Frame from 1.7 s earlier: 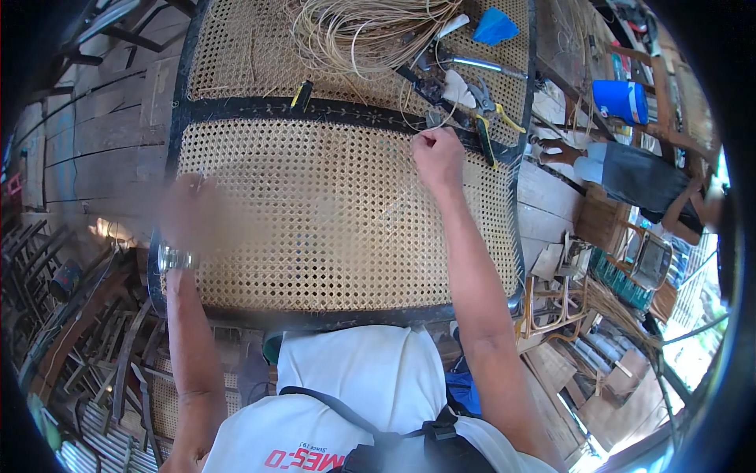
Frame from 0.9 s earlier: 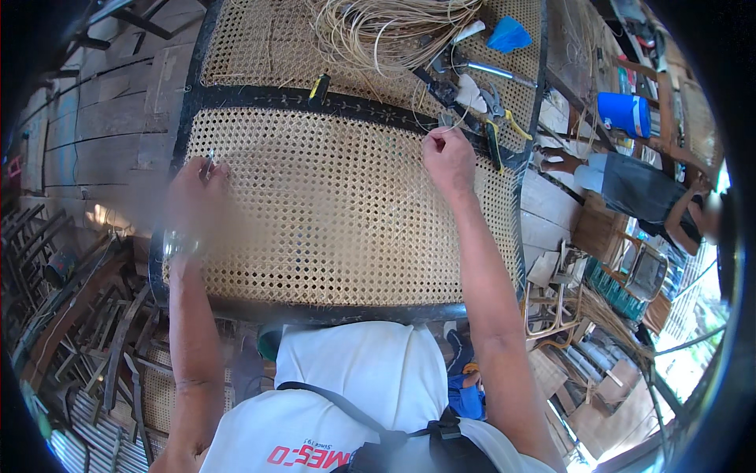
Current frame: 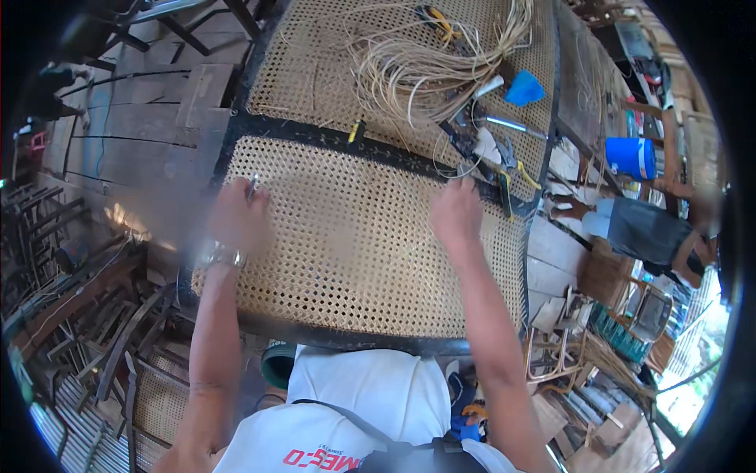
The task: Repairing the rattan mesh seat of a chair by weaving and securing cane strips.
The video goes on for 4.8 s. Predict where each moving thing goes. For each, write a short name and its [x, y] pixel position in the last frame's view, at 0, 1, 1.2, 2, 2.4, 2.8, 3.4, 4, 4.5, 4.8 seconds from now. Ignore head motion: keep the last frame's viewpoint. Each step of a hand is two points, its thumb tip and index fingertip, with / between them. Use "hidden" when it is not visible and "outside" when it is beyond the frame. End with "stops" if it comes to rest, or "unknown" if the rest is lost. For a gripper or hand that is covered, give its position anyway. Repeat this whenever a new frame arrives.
steel knife blade: [253, 187] [389, 147] stops
black and yellow screwdriver: [357, 131] [500, 197] [493, 187] [465, 196] [474, 173] [511, 184] [492, 177] [496, 186] [491, 183] [485, 181]
left hand: [261, 188]/[244, 190] [424, 226]/[420, 198] [447, 231]/[442, 197] [444, 226]/[439, 185] [460, 223]/[446, 180] [459, 220]/[442, 178] [460, 219]/[443, 182] [441, 189]/[441, 178] [437, 187]/[433, 176] [436, 198]/[437, 181]
right hand: [445, 189]/[456, 177] [503, 192]/[503, 190] [493, 180]/[490, 184] [448, 190]/[461, 187] [458, 175]/[476, 174] [515, 175]/[508, 175] [488, 170]/[483, 173] [500, 179]/[494, 180] [494, 175]/[487, 176] [485, 172]/[477, 175]

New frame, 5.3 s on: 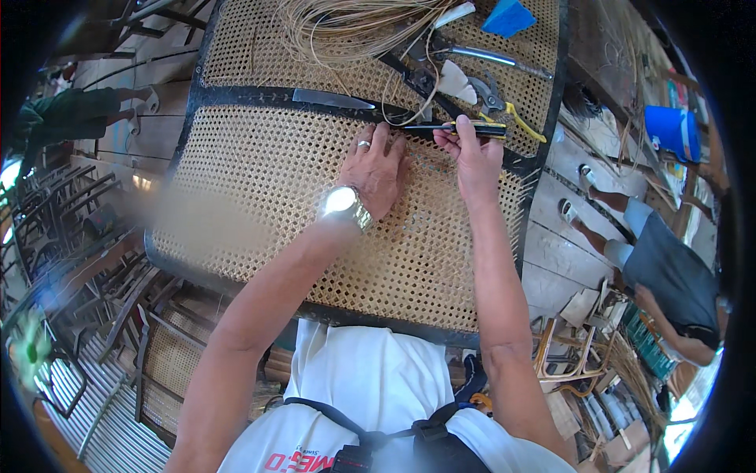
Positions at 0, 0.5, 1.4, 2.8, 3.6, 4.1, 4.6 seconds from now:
black and yellow screwdriver: [461, 128] [459, 123] [459, 130] [455, 129] [493, 102] [463, 122] [462, 126]
left hand: [403, 162]/[401, 138] [411, 162]/[401, 135] [413, 159]/[396, 131] [412, 170]/[400, 134] [412, 174]/[394, 136] [403, 146]/[401, 130] [393, 141]/[392, 129]
right hand: [463, 117]/[456, 120] [458, 114]/[453, 118] [457, 119]/[449, 124] [439, 125]/[448, 128] [482, 93]/[484, 99] [463, 112]/[457, 119] [464, 117]/[458, 120]

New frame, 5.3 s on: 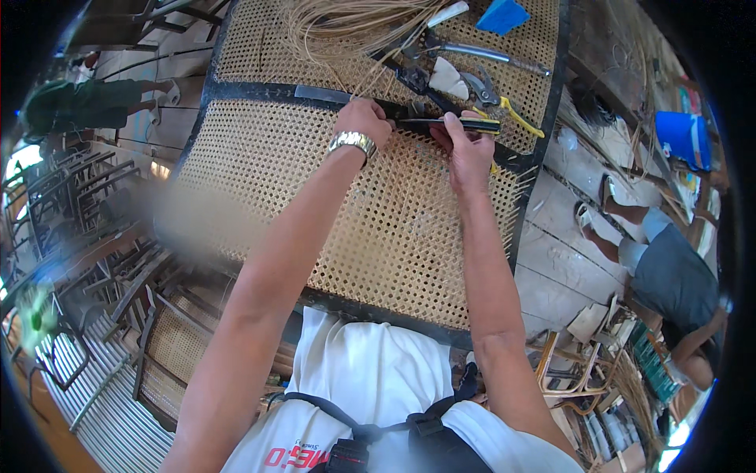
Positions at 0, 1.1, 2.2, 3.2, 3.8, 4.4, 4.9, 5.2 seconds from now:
steel knife blade: [324, 93] [324, 93] [294, 109] [337, 238] [468, 303] [466, 240] [464, 230] [465, 236]
black and yellow screwdriver: [458, 122] [404, 116] [397, 75] [358, 71] stops
left hand: [391, 123]/[376, 121] [390, 161]/[387, 130] [291, 114]/[296, 107] [323, 248]/[322, 237] [454, 296]/[443, 285] [461, 239]/[460, 210] [460, 233]/[457, 199] [464, 236]/[455, 208]
right hand: [456, 114]/[459, 114] [389, 124]/[401, 114] [403, 130]/[411, 121] [496, 307]/[513, 301] [493, 312]/[500, 305] [485, 285]/[494, 282] stops

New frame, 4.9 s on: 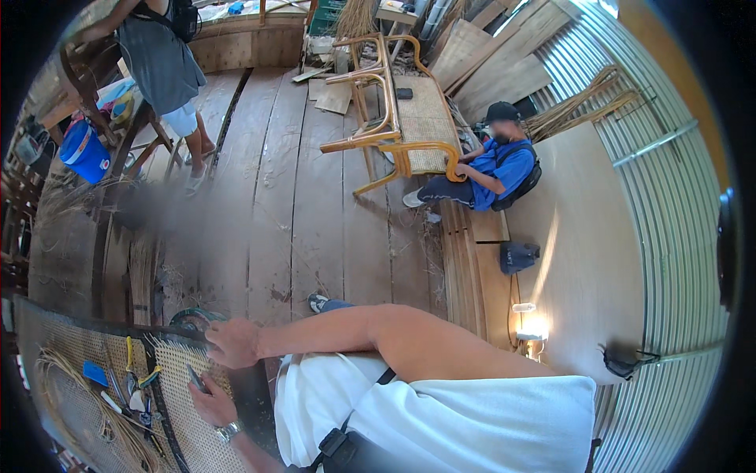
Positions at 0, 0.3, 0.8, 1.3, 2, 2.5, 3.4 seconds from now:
steel knife blade: [196, 378] [197, 378] [198, 376] [198, 373] [191, 369] [163, 386] [198, 318]
left hand: [204, 374]/[191, 379] [203, 373]/[195, 380] [209, 377]/[207, 377] [211, 371]/[216, 377] [209, 363]/[209, 367] [184, 379]/[188, 381] [228, 315]/[218, 318]
right hand: [213, 355]/[216, 341] [214, 354]/[217, 339] [222, 345]/[227, 339] [210, 331]/[211, 323] [229, 342]/[238, 335] [228, 338]/[241, 337] [241, 322]/[239, 306]

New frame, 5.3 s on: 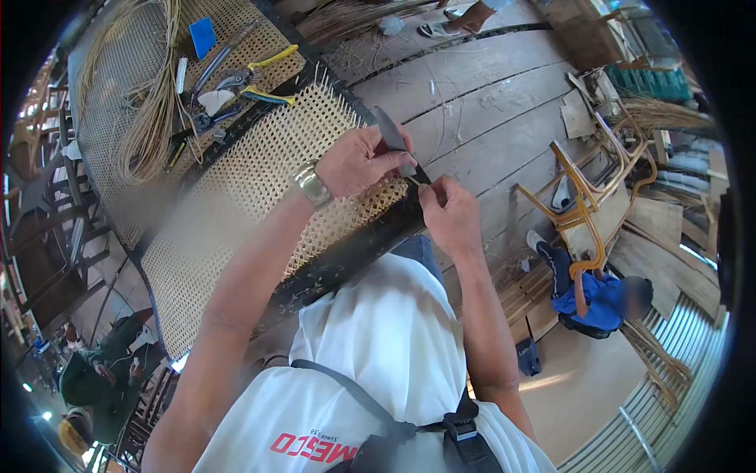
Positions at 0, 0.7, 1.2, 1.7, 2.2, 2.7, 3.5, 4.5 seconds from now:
steel knife blade: [391, 134] [374, 100] [395, 146] [391, 151] [384, 135] [377, 121] [404, 132] [407, 141]
short cane strip: [416, 182] [424, 188] [411, 168] [403, 170] [423, 177] [424, 144] [426, 142] hidden
left hand: [407, 159]/[405, 155] [379, 128]/[382, 135] [399, 161]/[397, 156] [397, 166]/[397, 159] [396, 165]/[400, 161] [384, 150]/[381, 144] [396, 170]/[391, 160] [399, 173]/[396, 169]
right hand: [426, 187]/[430, 193] [433, 203]/[437, 194] [421, 171]/[422, 167] [411, 173]/[412, 167] [426, 185]/[432, 173] [404, 172]/[418, 169] [406, 172]/[415, 166] [407, 174]/[409, 165]

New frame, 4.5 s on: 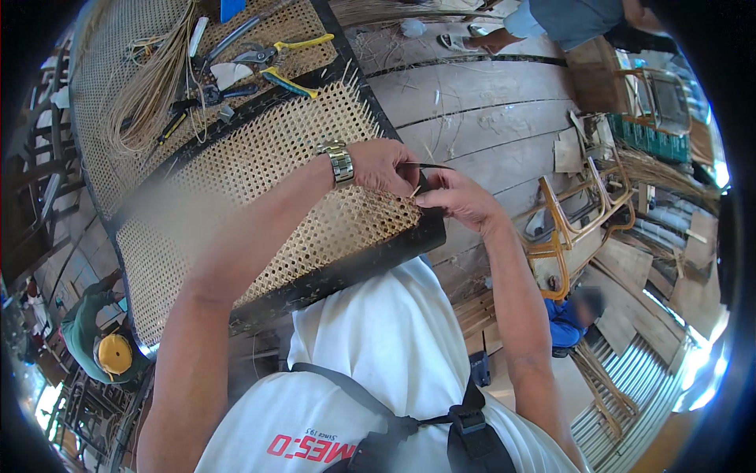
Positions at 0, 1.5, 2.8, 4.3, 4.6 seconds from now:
steel knife blade: [425, 166] [365, 209] [280, 233] [378, 168] [380, 163]
black and yellow screwdriver: [170, 128] [170, 128] outside [443, 182] [431, 184]
short cane strip: hidden hidden hidden [421, 246] [424, 223]
left hand: [412, 196]/[408, 190] [364, 220]/[354, 223] [271, 232]/[275, 255] [399, 187]/[387, 176] [394, 188]/[381, 178]
right hand: [420, 200]/[420, 188] [225, 140]/[235, 133] outside [432, 192]/[430, 183] [428, 186]/[423, 172]

